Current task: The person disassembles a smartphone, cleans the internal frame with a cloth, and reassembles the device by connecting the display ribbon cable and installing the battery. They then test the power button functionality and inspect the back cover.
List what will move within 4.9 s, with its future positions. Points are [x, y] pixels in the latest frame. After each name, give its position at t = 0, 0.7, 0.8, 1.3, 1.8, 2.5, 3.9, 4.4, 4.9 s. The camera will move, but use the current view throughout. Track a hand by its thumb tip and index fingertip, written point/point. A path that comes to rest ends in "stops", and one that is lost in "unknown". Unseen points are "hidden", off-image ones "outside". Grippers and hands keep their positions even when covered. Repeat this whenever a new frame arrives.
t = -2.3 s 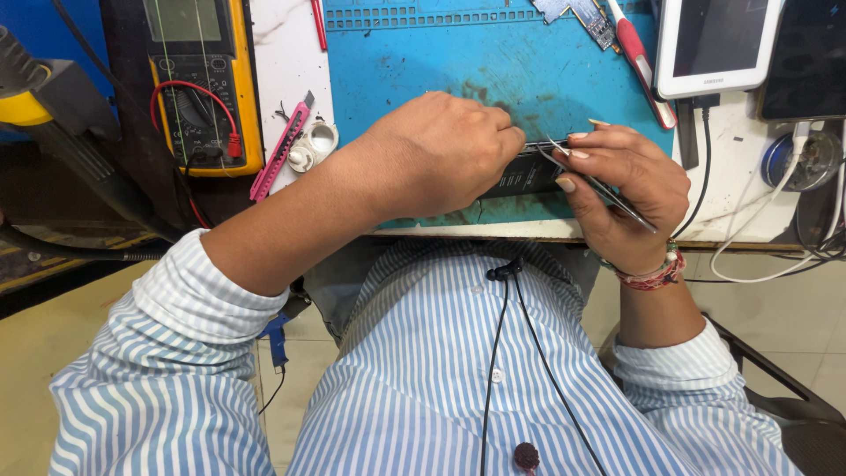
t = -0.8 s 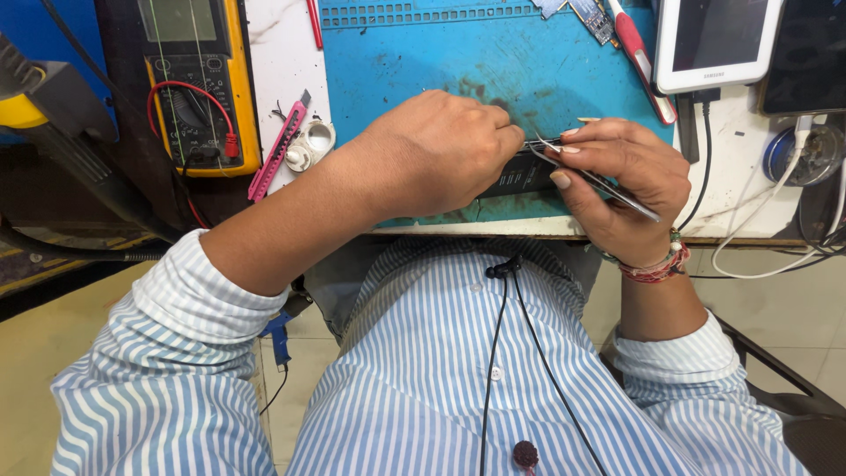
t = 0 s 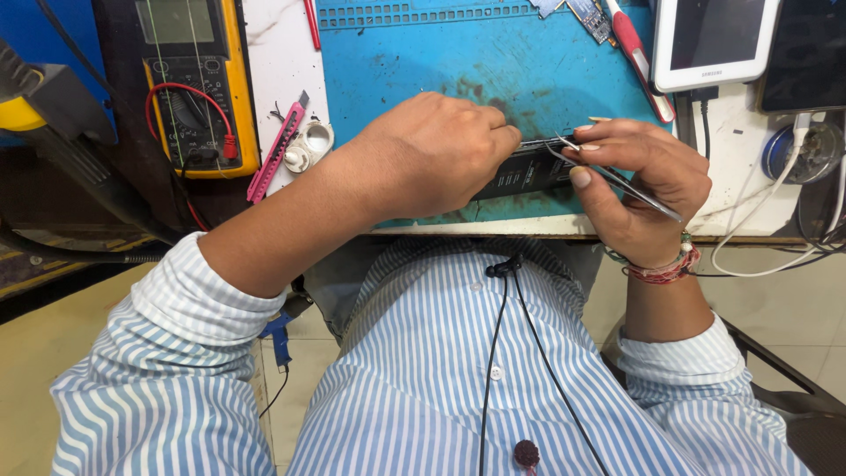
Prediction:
black smartphone: [518, 172] [534, 189] [532, 191] [531, 194] [527, 160] [526, 185] [469, 178] [468, 184] [470, 188]
curved metal tweezers: [621, 182] [672, 205] [617, 184] [590, 197] [686, 166] [610, 227] [588, 281] [574, 280] [581, 294]
left hand: [484, 162]/[487, 148] [509, 202]/[521, 181] [508, 205]/[524, 186] [512, 216]/[521, 189] [493, 188]/[506, 164] [503, 197]/[504, 156] [492, 205]/[474, 170] [501, 209]/[487, 185] [502, 216]/[486, 182]
right hand: [578, 166]/[588, 149] [613, 199]/[627, 158] [561, 208]/[585, 171] [544, 201]/[558, 191] [691, 218]/[727, 130] [548, 194]/[560, 172] [536, 226]/[566, 187] [534, 219]/[563, 212] [530, 229]/[578, 249]

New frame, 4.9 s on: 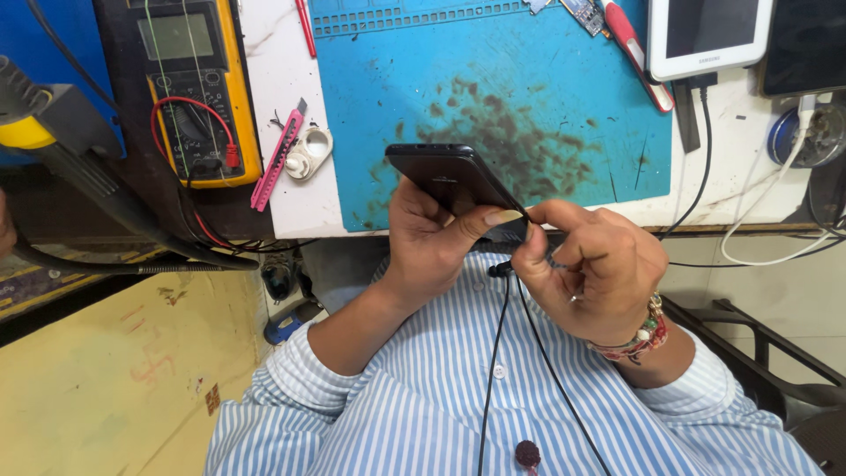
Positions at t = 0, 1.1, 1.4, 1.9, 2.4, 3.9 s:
black smartphone: [463, 189] [447, 185] [449, 184] [456, 190] [468, 188] [455, 173]
curved metal tweezers: [578, 288] [565, 305] [567, 302] [573, 270] [585, 276] [551, 295]
left hand: [497, 215]/[479, 183] [477, 213]/[461, 187] [479, 215]/[460, 177] [479, 216]/[468, 187] [479, 205]/[476, 179] [439, 166]/[450, 145]
right hand: [525, 226]/[571, 243] [508, 241]/[518, 220] [514, 236]/[514, 214] [503, 246]/[511, 220] [512, 236]/[527, 192] [506, 250]/[508, 209]

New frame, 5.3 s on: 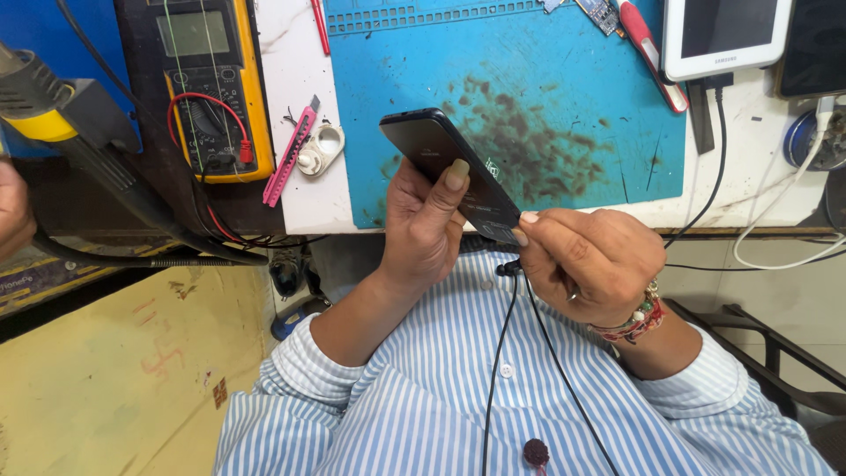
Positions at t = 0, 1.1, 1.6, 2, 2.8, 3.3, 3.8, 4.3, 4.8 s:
black smartphone: [456, 176] [458, 175] [462, 174] [462, 178] [460, 174] [461, 174] [474, 178] [478, 176] [474, 168]
curved metal tweezers: [572, 291] [577, 295] [583, 288] [580, 284] [574, 283] [575, 283] [595, 217] [593, 190] [586, 233]
left hand: [455, 173]/[454, 153] [461, 175]/[458, 152] [463, 173]/[462, 152] [468, 179]/[463, 155] [465, 173]/[461, 153] [466, 176]/[464, 155] [475, 172]/[471, 153] [485, 178]/[479, 148] [445, 153]/[451, 132]
right hand: [529, 225]/[529, 219] [530, 229]/[532, 223] [529, 223]/[537, 217] [526, 220]/[528, 214] [526, 218]/[527, 211] [525, 218]/[528, 212] [532, 209]/[536, 208] [525, 202]/[526, 204] [531, 223]/[540, 190]

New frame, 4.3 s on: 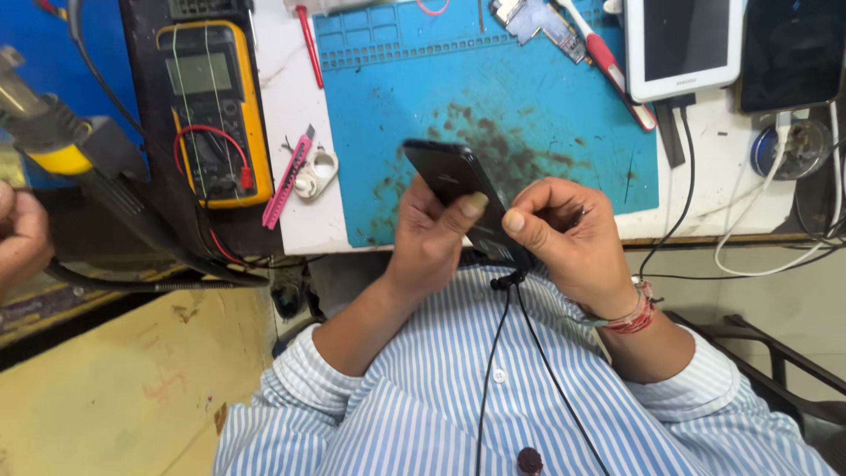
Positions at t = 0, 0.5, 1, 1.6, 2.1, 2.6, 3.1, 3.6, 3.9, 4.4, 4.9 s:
black smartphone: [468, 201] [463, 194] [503, 222] [508, 236] [512, 240] [526, 232] [517, 222] [484, 205] [477, 197] [482, 129] [460, 129]
curved metal tweezers: [574, 212] [570, 249] [629, 250] [631, 258] [634, 264] [619, 258] [600, 262] [579, 263] [566, 264] [567, 202] [597, 114]
left hand: [474, 203]/[468, 176] [436, 181]/[442, 162] [454, 230]/[452, 212] [475, 243]/[459, 203] [482, 243]/[518, 228] [505, 248]/[511, 213] [496, 231]/[504, 194] [450, 196]/[452, 172] [435, 190]/[439, 157] [398, 171]/[371, 117] [486, 187]/[478, 150]
right hand: [511, 224]/[513, 226] [518, 244]/[525, 213] [565, 233]/[578, 208] [567, 234]/[574, 210] [567, 232]/[573, 210] [552, 228]/[562, 201] [543, 226]/[554, 196] [511, 235]/[528, 184] [509, 224]/[515, 194] [532, 173]/[532, 147] [694, 91]/[701, 59]

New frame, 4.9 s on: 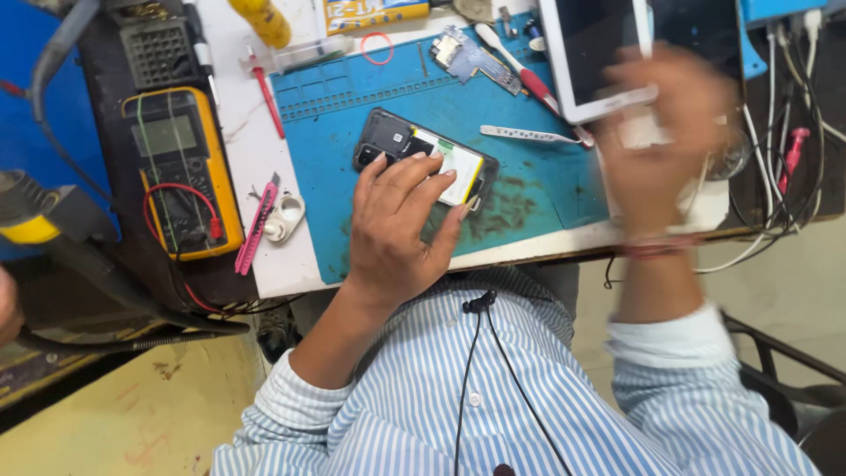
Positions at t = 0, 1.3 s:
black smartphone: [426, 159] [433, 190]
left hand: [454, 210]/[443, 177] [499, 237]/[460, 177]
right hand: [635, 109]/[636, 81] [806, 166]/[836, 143]

